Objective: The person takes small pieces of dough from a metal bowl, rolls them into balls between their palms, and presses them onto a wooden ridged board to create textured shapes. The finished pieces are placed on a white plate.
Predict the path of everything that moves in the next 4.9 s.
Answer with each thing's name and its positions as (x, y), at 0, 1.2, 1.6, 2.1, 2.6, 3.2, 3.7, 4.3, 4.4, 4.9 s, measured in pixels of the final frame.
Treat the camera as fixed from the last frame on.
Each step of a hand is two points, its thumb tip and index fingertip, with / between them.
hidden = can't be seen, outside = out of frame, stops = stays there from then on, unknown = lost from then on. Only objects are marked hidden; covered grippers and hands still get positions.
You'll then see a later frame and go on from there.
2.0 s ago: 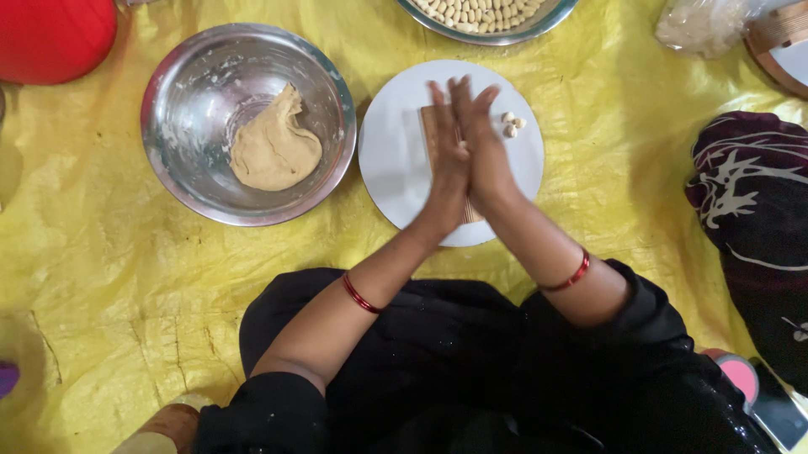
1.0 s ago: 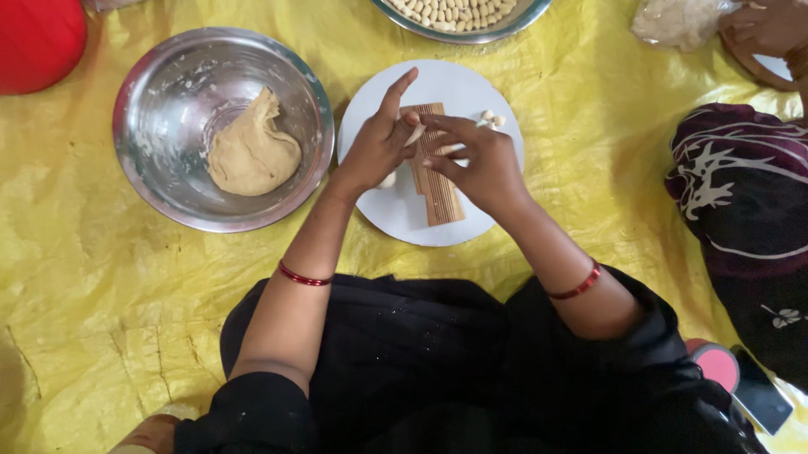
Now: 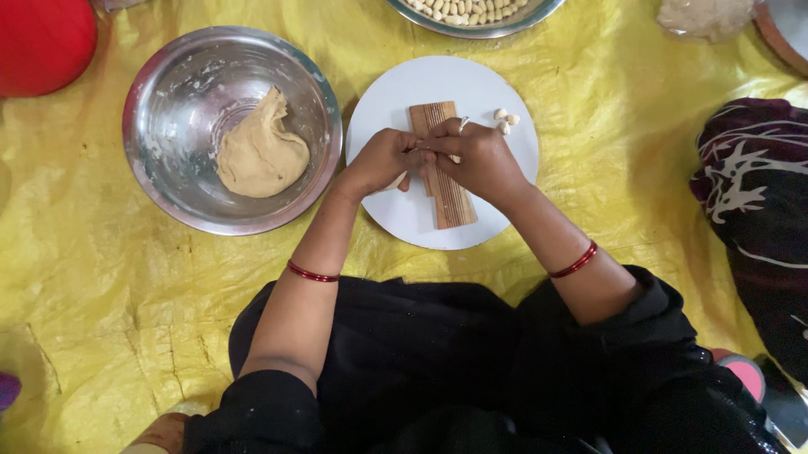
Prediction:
rolled strip of dough: (393, 183) (386, 167) (389, 176) (397, 180) (379, 192) (379, 177) (394, 170) (378, 191) (380, 192) (398, 174)
left hand: (432, 156)/(429, 163) (405, 112)/(423, 121) (421, 131)/(411, 87) (432, 151)/(426, 96) (427, 153)/(424, 168) (411, 119)/(414, 140) (425, 133)/(434, 133) (434, 156)/(424, 174) (436, 160)/(425, 178) (427, 136)/(428, 150)
right hand: (433, 154)/(426, 144) (522, 123)/(519, 135) (501, 113)/(516, 125) (435, 154)/(419, 137) (435, 155)/(435, 143) (506, 113)/(496, 116) (484, 123)/(478, 112) (440, 159)/(441, 157) (442, 163)/(442, 159) (509, 122)/(511, 122)

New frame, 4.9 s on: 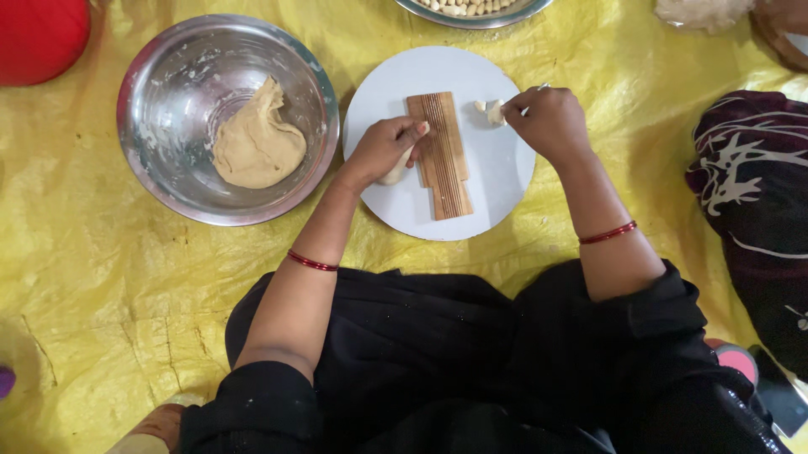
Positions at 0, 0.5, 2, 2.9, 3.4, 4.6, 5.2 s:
rolled strip of dough: (398, 165) (401, 160) (380, 165) (402, 135) (418, 173) (451, 140) (466, 114)
left hand: (425, 126)/(427, 141) (426, 120)/(434, 101) (409, 112)/(406, 138) (402, 92)/(420, 107) (361, 102)/(376, 70) (378, 113)/(442, 97) (397, 123)/(467, 91)
right hand: (508, 111)/(511, 111) (440, 151)/(433, 125) (531, 96)/(524, 103) (474, 107)/(471, 91) (387, 205)/(406, 120) (413, 135)/(441, 67) (461, 70)/(492, 18)

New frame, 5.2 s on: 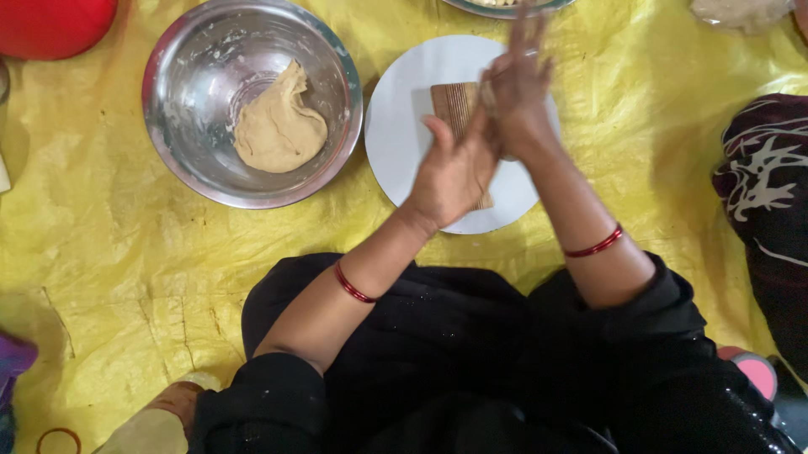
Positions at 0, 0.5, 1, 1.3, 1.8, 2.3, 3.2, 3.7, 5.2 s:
rolled strip of dough: (490, 103) (381, 137) (527, 117) (446, 133) (424, 144) (403, 156) (402, 168) (397, 171) (394, 167)
left hand: (421, 109)/(493, 79) (305, 66)/(356, 7) (474, 144)/(526, 108) (417, 111)/(449, 74) (422, 115)/(461, 66) (377, 111)/(353, 48) (449, 127)/(460, 115) (445, 132)/(435, 150) (452, 135)/(442, 73)
right hand: (487, 57)/(523, 3) (365, 217)/(393, 125) (568, 34)/(560, 5) (445, 134)/(461, 63) (449, 116)/(481, 70) (394, 187)/(403, 121) (458, 138)/(451, 120) (455, 137)/(451, 126) (445, 140)/(439, 124)

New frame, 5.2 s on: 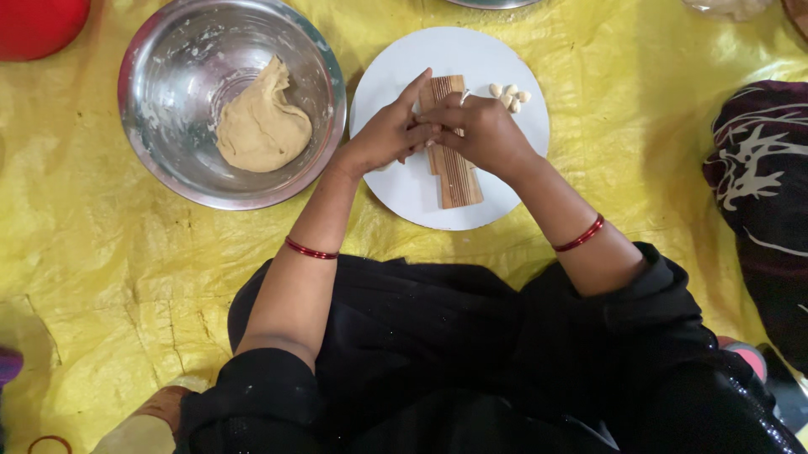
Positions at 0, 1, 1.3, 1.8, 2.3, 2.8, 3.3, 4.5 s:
rolled strip of dough: (383, 165) (366, 143) (414, 111) (397, 150) (432, 124) hidden hidden (424, 142)
left hand: (440, 132)/(428, 71) (401, 96)/(402, 118) (421, 107)/(428, 117) (429, 129)/(428, 75) (431, 130)/(438, 122) (427, 126)/(422, 140) (425, 120)/(417, 140) (335, 81)/(417, 49)
right hand: (432, 137)/(426, 121) (527, 95)/(515, 99) (510, 98)/(523, 104) (431, 143)/(419, 118) (444, 123)/(440, 115) (436, 127)/(438, 123) (509, 95)/(498, 103) (350, 247)/(375, 154)

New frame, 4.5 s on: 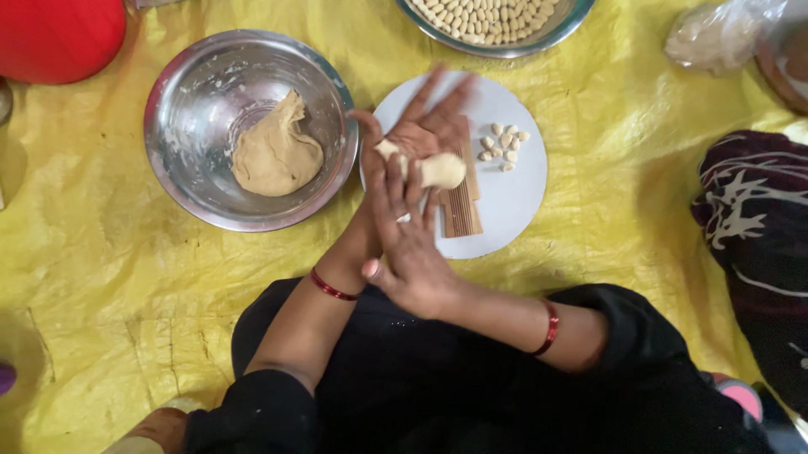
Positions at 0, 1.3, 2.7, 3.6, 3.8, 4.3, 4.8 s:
rolled strip of dough: (431, 166) (454, 157) (489, 185) (460, 168) (446, 163) (454, 183) (463, 204)
left hand: (347, 105)/(426, 78) (372, 109)/(416, 71) (448, 144)/(509, 141) (394, 129)/(478, 122) (408, 131)/(476, 120) (402, 127)/(451, 101) (418, 137)/(409, 98)
right hand: (357, 266)/(383, 176) (378, 223)/(420, 132) (480, 103)/(533, 42) (448, 106)/(508, 46) (435, 115)/(491, 62) (409, 124)/(446, 81) (409, 169)/(417, 114)

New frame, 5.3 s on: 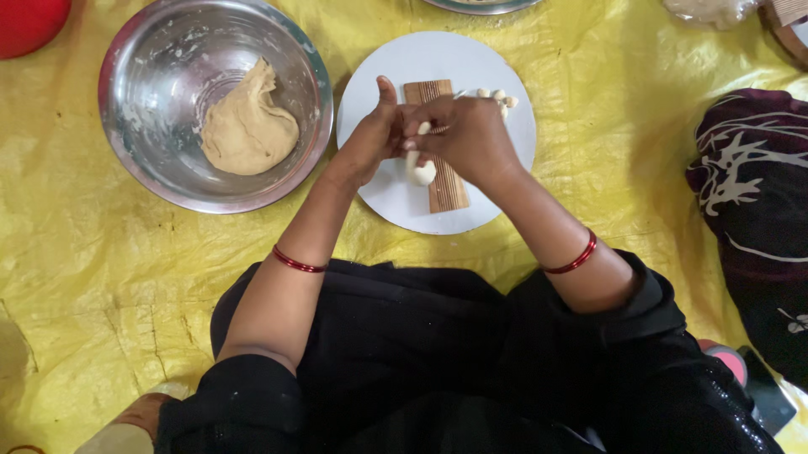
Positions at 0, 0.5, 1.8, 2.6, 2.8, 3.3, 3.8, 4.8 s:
rolled strip of dough: (420, 161) (369, 171) (366, 166) (380, 162) (378, 165) (389, 161) (414, 118) (379, 161)
left hand: (374, 74)/(420, 125) (423, 133)/(415, 150) (420, 120)/(416, 95) (428, 133)/(417, 151) (425, 135)/(416, 153) (424, 142)/(415, 158) (420, 114)/(418, 133) (428, 133)/(410, 152)
right hand: (408, 143)/(410, 131) (423, 135)/(422, 130) (483, 98)/(496, 93) (425, 135)/(432, 125) (428, 139)/(415, 122) (445, 144)/(439, 137) (508, 97)/(523, 98) (438, 128)/(428, 123)

